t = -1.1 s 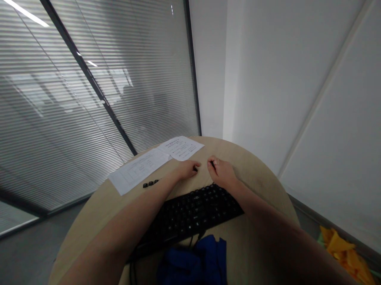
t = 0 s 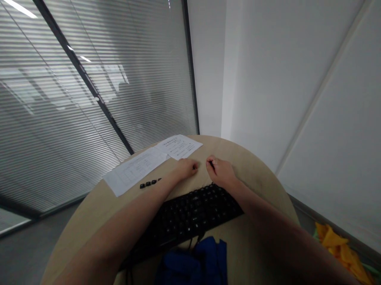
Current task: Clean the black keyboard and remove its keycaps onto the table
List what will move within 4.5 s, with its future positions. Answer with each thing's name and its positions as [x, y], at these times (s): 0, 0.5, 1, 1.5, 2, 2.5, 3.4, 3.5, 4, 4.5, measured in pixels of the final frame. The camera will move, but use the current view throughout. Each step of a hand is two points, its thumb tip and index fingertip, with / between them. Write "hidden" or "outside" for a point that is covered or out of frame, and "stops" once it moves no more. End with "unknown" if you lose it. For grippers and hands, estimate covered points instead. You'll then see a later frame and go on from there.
wire keycap puller: [211, 163] [211, 162] [212, 162] [212, 162] [214, 161] [214, 164] [200, 183] [199, 182] [197, 190] [197, 187]
left hand: [195, 170]/[196, 170] [190, 172]/[193, 167] [191, 172]/[194, 169] [196, 172]/[198, 166] [169, 159]/[169, 159] [157, 201]/[157, 207] [162, 211]/[159, 213] stops
right hand: [207, 163]/[207, 164] [208, 163]/[207, 164] [208, 162]/[208, 163] [209, 162]/[208, 163] [210, 161]/[210, 162] [208, 166]/[211, 165] [194, 183]/[197, 188] [194, 183]/[197, 187] [193, 200]/[192, 196] [191, 194]/[193, 189]

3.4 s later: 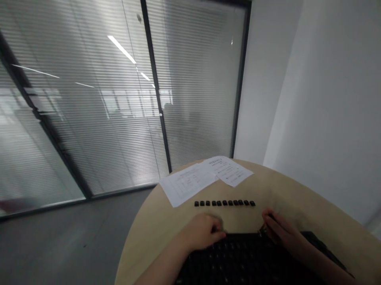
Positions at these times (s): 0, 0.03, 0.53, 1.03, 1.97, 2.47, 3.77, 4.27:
wire keycap puller: [270, 219] [269, 218] [266, 227] [267, 223] [269, 222] hidden [314, 207] [317, 206]
black keycap: hidden hidden hidden hidden [264, 233] hidden [257, 194] [259, 199]
left hand: [224, 237]/[218, 238] [224, 238]/[218, 239] [223, 241]/[217, 239] [221, 240]/[215, 238] [224, 231]/[216, 233] [224, 231]/[218, 231] [256, 197]/[259, 194] [257, 202]/[261, 202]
right hand: [264, 217]/[262, 223] [265, 216]/[261, 222] [262, 238]/[257, 232] [260, 229]/[259, 223] [262, 221]/[264, 226] unknown

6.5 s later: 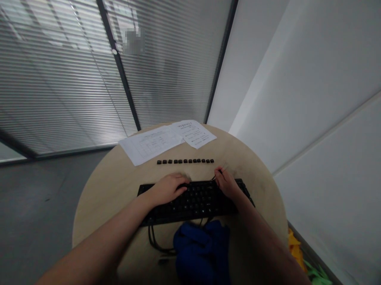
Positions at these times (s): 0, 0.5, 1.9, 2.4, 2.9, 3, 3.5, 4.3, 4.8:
wire keycap puller: [218, 173] [218, 174] [221, 174] [236, 167] [247, 163] [247, 162] [246, 162] [230, 170] [226, 173]
black keycap: [212, 182] [212, 182] [212, 179] [224, 170] [219, 154] [218, 156] [214, 157] [217, 161] [217, 161]
left hand: [186, 188]/[190, 186] [186, 188]/[190, 186] [206, 184]/[210, 177] [221, 170]/[223, 168] [218, 156]/[220, 153] [218, 159]/[219, 156] [213, 160]/[215, 159] [179, 171]/[178, 169] [171, 185]/[174, 183]
right hand: [216, 171]/[214, 175] [215, 174]/[212, 176] [221, 169]/[219, 175] [235, 164]/[232, 168] [246, 160]/[241, 162] [246, 160]/[240, 162] [246, 161]/[240, 162] [229, 167]/[226, 172] unknown

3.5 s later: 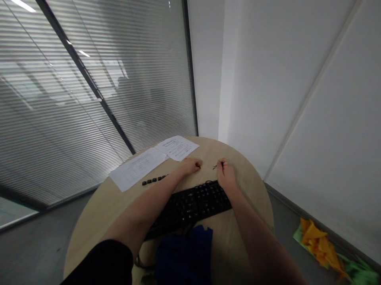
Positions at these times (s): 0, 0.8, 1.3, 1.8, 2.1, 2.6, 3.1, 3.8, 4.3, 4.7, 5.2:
wire keycap puller: [220, 164] [208, 175] [205, 178] [202, 181] [203, 181] [205, 177] [213, 169] [225, 162] [226, 163] [215, 169] [207, 179]
black keycap: hidden hidden [198, 190] [198, 190] [198, 190] [196, 183] [199, 172] [203, 165] stops
left hand: [198, 168]/[200, 167] [156, 188]/[159, 186] [155, 204]/[159, 201] [155, 203]/[160, 202] [154, 202]/[159, 201] [170, 192]/[174, 191] [198, 174]/[199, 171] [203, 168]/[205, 166] [202, 168]/[204, 164] [184, 178]/[186, 174] [196, 205]/[193, 192]
right hand: [219, 162]/[216, 164] [205, 172]/[205, 177] unknown

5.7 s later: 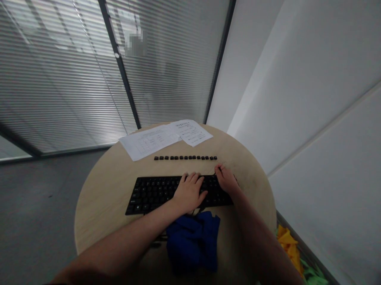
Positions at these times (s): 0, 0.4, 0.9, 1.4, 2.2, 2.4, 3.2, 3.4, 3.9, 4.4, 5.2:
wire keycap puller: [218, 170] [218, 170] [224, 168] [228, 165] [247, 159] [247, 159] [244, 158] [240, 160] [229, 166] [226, 170] [222, 171]
black keycap: [215, 177] [215, 177] [215, 172] [218, 167] [220, 154] [218, 155] stops
left hand: [207, 191]/[205, 178] [207, 191]/[205, 179] [205, 191]/[204, 178] [217, 170]/[219, 167] [219, 156]/[221, 154] [216, 157]/[219, 156] [198, 154]/[198, 151] [189, 190]/[193, 184] [191, 194]/[193, 181] stops
right hand: [216, 168]/[215, 171] [216, 168]/[215, 172] [225, 163]/[223, 170] [229, 160]/[226, 166] [248, 157]/[242, 157] [248, 157]/[242, 157] [244, 157]/[239, 156] [239, 158]/[235, 159] [228, 162]/[224, 167] [225, 165]/[223, 171] [219, 170]/[218, 172]

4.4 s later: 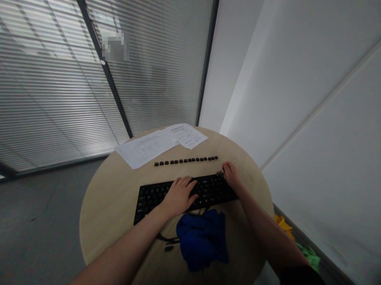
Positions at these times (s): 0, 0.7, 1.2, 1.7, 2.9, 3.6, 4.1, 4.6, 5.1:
wire keycap puller: [225, 169] [222, 170] [228, 169] hidden [254, 162] [251, 163] [240, 165] [238, 167] [228, 163]
black keycap: [218, 175] [218, 175] [219, 173] [219, 172] [219, 155] [219, 159] stops
left hand: [196, 195]/[196, 182] [196, 195]/[196, 182] [195, 195]/[196, 182] [218, 175]/[219, 171] [217, 157]/[218, 156] [212, 144]/[211, 139] [144, 179]/[138, 184] [151, 188]/[145, 191] [157, 188]/[153, 192]

